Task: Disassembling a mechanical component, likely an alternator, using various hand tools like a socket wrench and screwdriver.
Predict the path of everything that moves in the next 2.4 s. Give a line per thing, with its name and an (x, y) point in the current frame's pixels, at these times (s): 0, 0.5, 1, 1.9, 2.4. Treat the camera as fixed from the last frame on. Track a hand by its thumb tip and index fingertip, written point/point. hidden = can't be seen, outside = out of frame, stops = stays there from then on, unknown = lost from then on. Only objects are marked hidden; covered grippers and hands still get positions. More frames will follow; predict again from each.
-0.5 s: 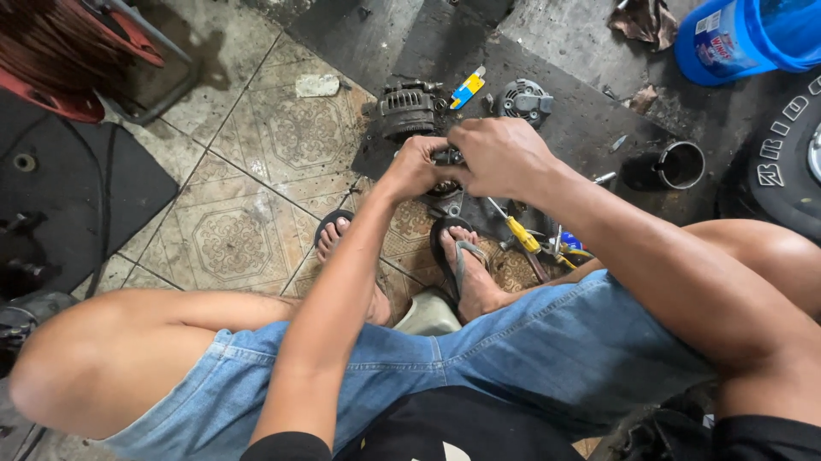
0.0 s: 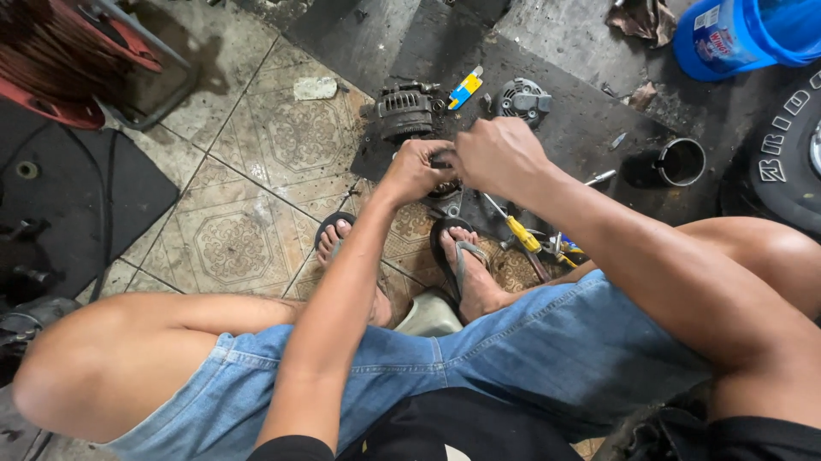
right hand: (460, 168)/(478, 157) (461, 169)/(469, 146) stops

